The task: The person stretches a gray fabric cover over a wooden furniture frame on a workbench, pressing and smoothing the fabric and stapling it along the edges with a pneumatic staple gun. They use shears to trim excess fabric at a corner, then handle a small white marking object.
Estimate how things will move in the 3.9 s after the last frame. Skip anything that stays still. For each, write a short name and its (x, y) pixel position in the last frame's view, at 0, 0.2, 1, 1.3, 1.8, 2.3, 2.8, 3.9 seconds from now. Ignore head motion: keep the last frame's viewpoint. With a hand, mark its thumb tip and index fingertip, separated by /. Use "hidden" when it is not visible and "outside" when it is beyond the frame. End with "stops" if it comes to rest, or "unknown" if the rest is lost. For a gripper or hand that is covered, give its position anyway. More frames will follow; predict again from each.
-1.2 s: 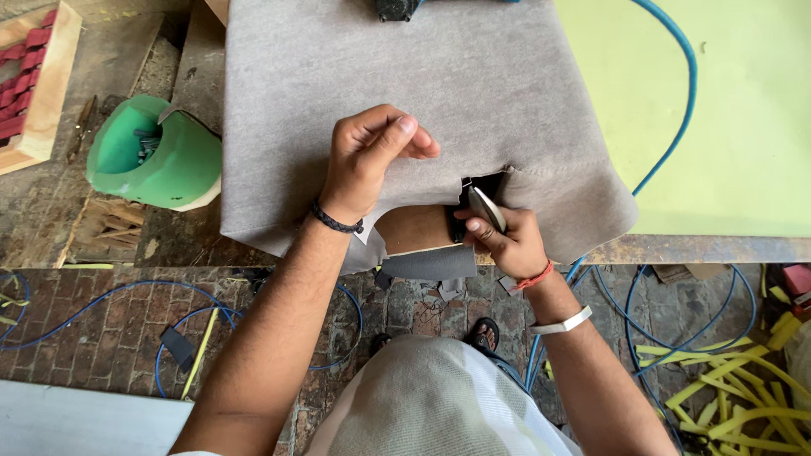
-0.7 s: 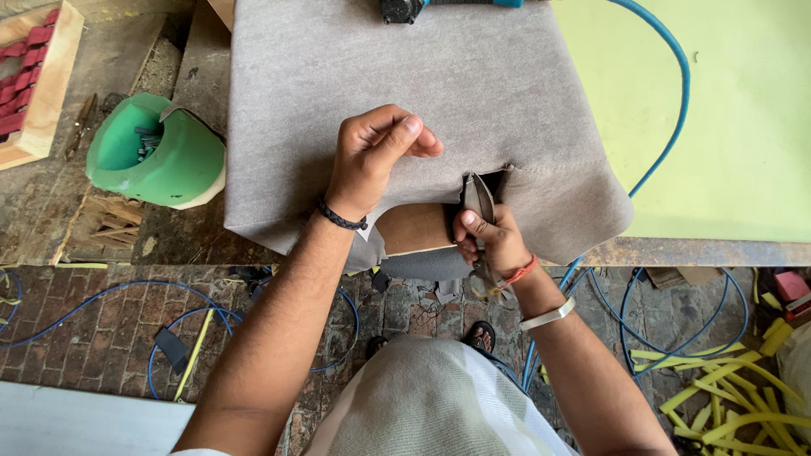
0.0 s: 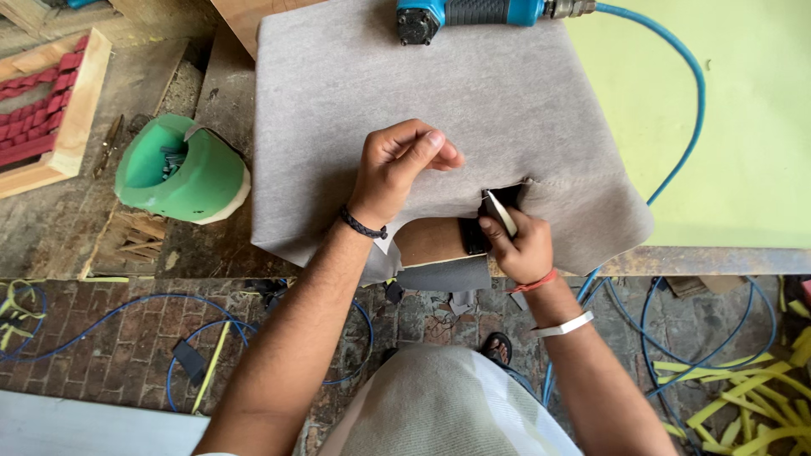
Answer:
large brass-handled shears: (509, 233) (491, 276) (526, 295) (513, 304) (498, 292) (429, 255) (520, 286) (512, 204)
left hand: (437, 136)/(448, 154) (434, 132)/(448, 150) (455, 157)/(466, 172) (481, 269)/(486, 243) (446, 325)/(444, 276) (451, 276)/(450, 266) (477, 280)/(493, 254) (488, 243)/(491, 250)
right hand: (483, 220)/(492, 226) (485, 265)/(496, 271) (500, 274)/(483, 273) (485, 295)/(471, 297) (474, 278)/(459, 285) (465, 305)/(456, 274) (516, 368)/(526, 368) (576, 239)/(590, 215)

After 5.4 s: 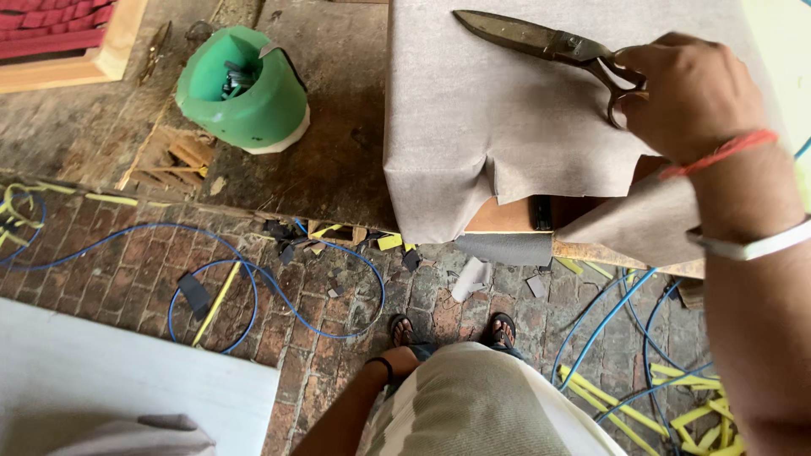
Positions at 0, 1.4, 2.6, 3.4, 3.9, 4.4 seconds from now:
small white rounded case: hidden hidden hidden (408, 296) (446, 273) (468, 283)
left hand: (440, 361)/(413, 375) (446, 378)/(428, 374) (458, 384)/(455, 377) (408, 293)/(413, 278) (464, 300)/(455, 250) (474, 308)/(470, 260)
right hand: (615, 99)/(615, 68) (468, 103)/(468, 72) (458, 110)/(457, 81) (595, 234)/(600, 206) (512, 283)/(509, 260) (499, 278)/(496, 262)

